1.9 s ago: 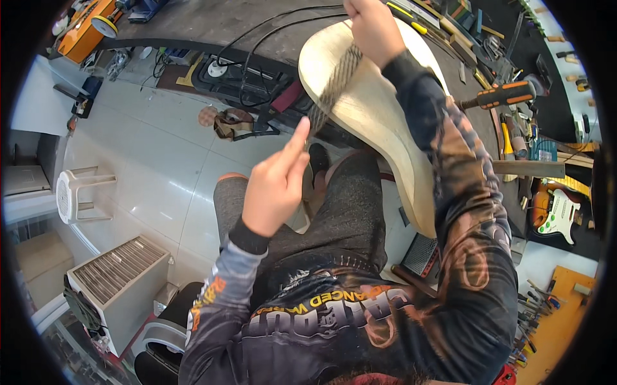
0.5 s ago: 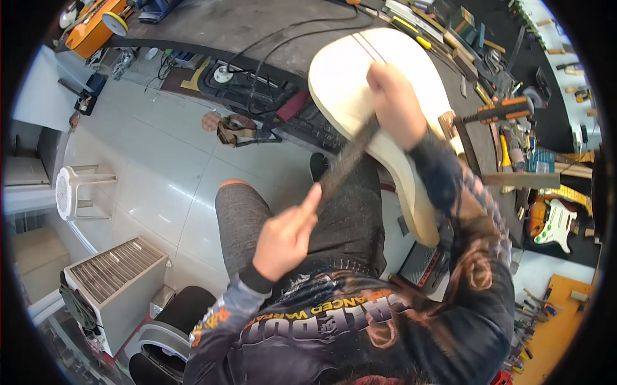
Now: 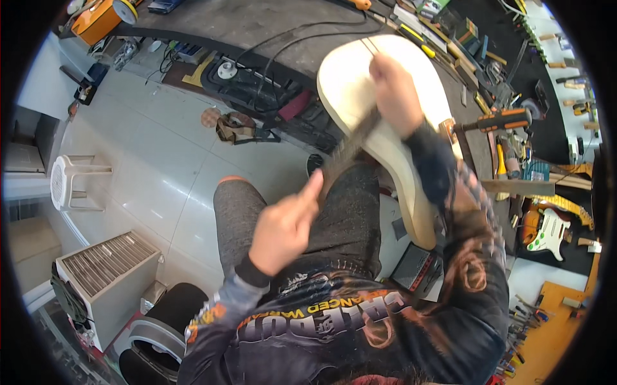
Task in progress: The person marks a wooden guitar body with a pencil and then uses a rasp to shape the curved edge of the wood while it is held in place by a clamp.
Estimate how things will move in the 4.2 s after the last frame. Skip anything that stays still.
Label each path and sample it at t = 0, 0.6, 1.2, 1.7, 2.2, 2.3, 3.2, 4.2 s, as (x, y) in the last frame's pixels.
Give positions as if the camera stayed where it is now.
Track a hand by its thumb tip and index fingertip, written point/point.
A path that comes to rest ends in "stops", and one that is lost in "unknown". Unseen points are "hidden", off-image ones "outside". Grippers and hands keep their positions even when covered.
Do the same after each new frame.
metal saw rasp with red handle: (339, 161) (328, 123) (343, 161) (329, 117) (326, 137) (336, 176) (338, 159) (328, 119)
left hand: (307, 208)/(316, 173) (303, 184)/(309, 149) (310, 204)/(318, 170) (302, 182)/(306, 146) (302, 196)/(305, 163) (306, 213)/(311, 182) (310, 201)/(318, 167) (301, 177)/(306, 140)
right hand: (378, 69)/(378, 70) (365, 45)/(366, 46) (378, 73)/(376, 72) (364, 44)/(362, 43) (359, 61)/(356, 57) (369, 84)/(367, 85) (378, 72)/(378, 73) (362, 49)/(363, 47)

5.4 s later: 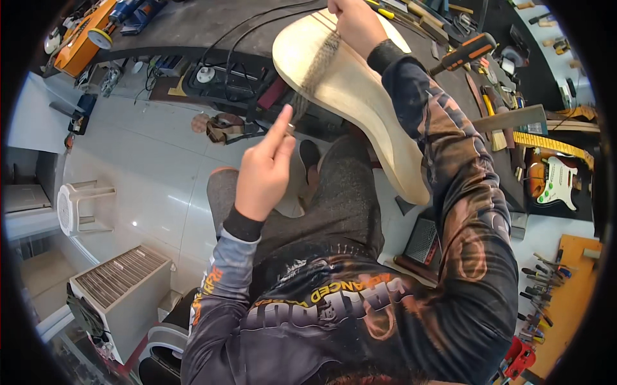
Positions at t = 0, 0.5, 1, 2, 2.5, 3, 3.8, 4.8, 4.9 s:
metal saw rasp with red handle: (308, 90) (201, 156) (185, 176) (177, 196) (167, 188) (147, 187) (346, 139) (356, 134) (356, 151)
left hand: (289, 148)/(286, 111) (228, 188)/(208, 170) (214, 195)/(197, 183) (201, 205)/(185, 197) (189, 212)/(181, 199) (162, 213)/(157, 197) (315, 182)/(317, 152) (328, 184)/(337, 154) (324, 195)/(332, 165)
right hand: (341, 13)/(337, 11) (368, 129)/(384, 98) (253, 88)/(245, 71) (346, 122)/(336, 98) (214, 136)/(201, 125) (301, 94)/(320, 81) (441, 97)/(433, 85) (401, 68)/(387, 56) (401, 82)/(386, 68)

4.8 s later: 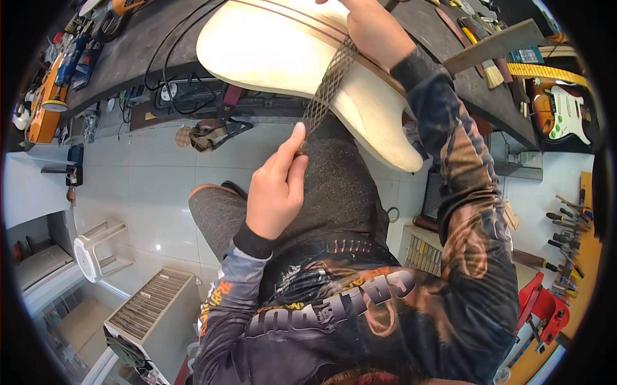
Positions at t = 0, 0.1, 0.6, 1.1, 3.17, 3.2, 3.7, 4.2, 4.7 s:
metal saw rasp with red handle: (318, 108) (324, 127) (330, 168) (334, 160) (309, 104) (307, 88) (298, 86) (307, 117) (321, 150)
left hand: (304, 171)/(303, 136) (304, 184)/(303, 149) (306, 213)/(309, 182) (308, 209)/(311, 179) (294, 164)/(293, 132) (294, 159)/(291, 127) (289, 160)/(285, 130) (295, 177)/(287, 142) (301, 198)/(306, 161)
right hand: (352, 18)/(332, 9) (357, 33)/(334, 22) (360, 60)/(335, 47) (374, 57)/(349, 38) (340, 10)/outside (336, 5)/outside (324, 10)/outside (323, 26)/(302, 20) (340, 49)/(306, 33)

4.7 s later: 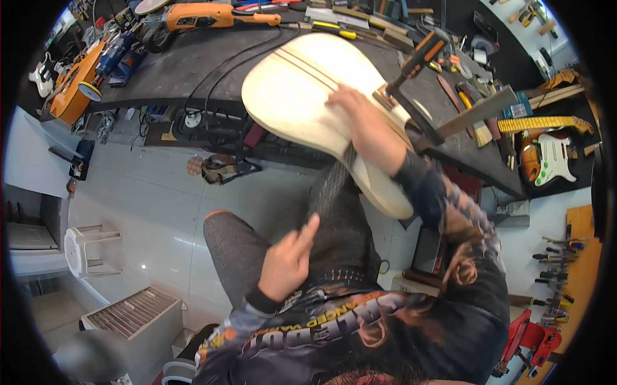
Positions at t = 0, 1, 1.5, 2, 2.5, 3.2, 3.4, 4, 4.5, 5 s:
metal saw rasp with red handle: (330, 190) (317, 138) (309, 121) (319, 155) (327, 187) (304, 124) (333, 176) (330, 187) (333, 190) (329, 180)
left hand: (307, 230)/(317, 197) (297, 199)/(306, 167) (298, 184)/(306, 151) (302, 207)/(310, 174) (307, 230)/(318, 201) (300, 182)/(306, 149) (305, 226)/(317, 196) (310, 224)/(308, 192) (309, 234)/(308, 200) (311, 230)/(309, 195)
right hand: (353, 106)/(328, 90) (342, 70)/(319, 54) (327, 50)/(306, 31) (329, 77)/(310, 62) (349, 96)/(323, 80) (323, 48)/(302, 36) (343, 92)/(320, 76) (359, 108)/(343, 97) (357, 112)/(333, 98) (356, 106)/(332, 93)

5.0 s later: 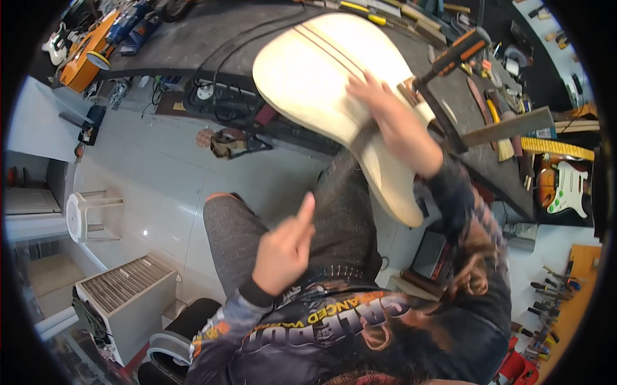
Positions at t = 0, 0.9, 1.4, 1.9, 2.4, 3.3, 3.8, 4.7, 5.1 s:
metal saw rasp with red handle: (334, 176) (329, 167) (315, 131) (305, 113) (304, 133) (314, 168) (314, 152) (285, 129) (288, 132)
left hand: (309, 226)/(310, 190) (301, 222)/(301, 187) (294, 195)/(291, 157) (292, 179)/(289, 142) (290, 193)/(285, 156) (292, 216)/(289, 183) (288, 209)/(286, 176) (274, 186)/(265, 150) (276, 193)/(268, 159)
right hand: (370, 100)/(346, 83) (363, 91)/(340, 71) (353, 72)/(333, 50) (339, 52)/(322, 34) (339, 67)/(320, 48) (346, 89)/(325, 72) (340, 75)/(325, 59) (317, 60)/(303, 42) (318, 63)/(302, 41)

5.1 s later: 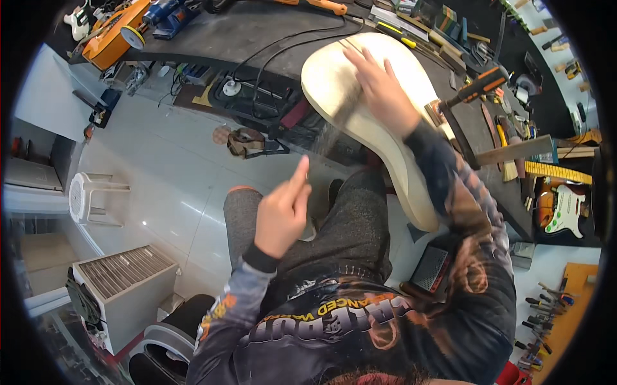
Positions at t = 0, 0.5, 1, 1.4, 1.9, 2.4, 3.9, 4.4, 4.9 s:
metal saw rasp with red handle: (328, 138) (324, 121) (320, 135) (322, 133) (342, 162) (344, 156) (329, 154) (329, 157) (323, 127)
left hand: (309, 193)/(308, 160) (310, 180)/(308, 146) (310, 188)/(306, 155) (313, 189)/(310, 155) (320, 211)/(319, 179) (321, 205)/(320, 171) (308, 199)/(307, 168) (309, 200)/(309, 167) (305, 178)/(303, 144)
right hand: (360, 80)/(348, 57) (353, 65)/(340, 42) (348, 74)/(335, 50) (351, 72)/(336, 48) (365, 93)/(349, 71) (372, 90)/(357, 66) (360, 85)/(348, 65) (369, 87)/(353, 66) (356, 61)/(344, 43)

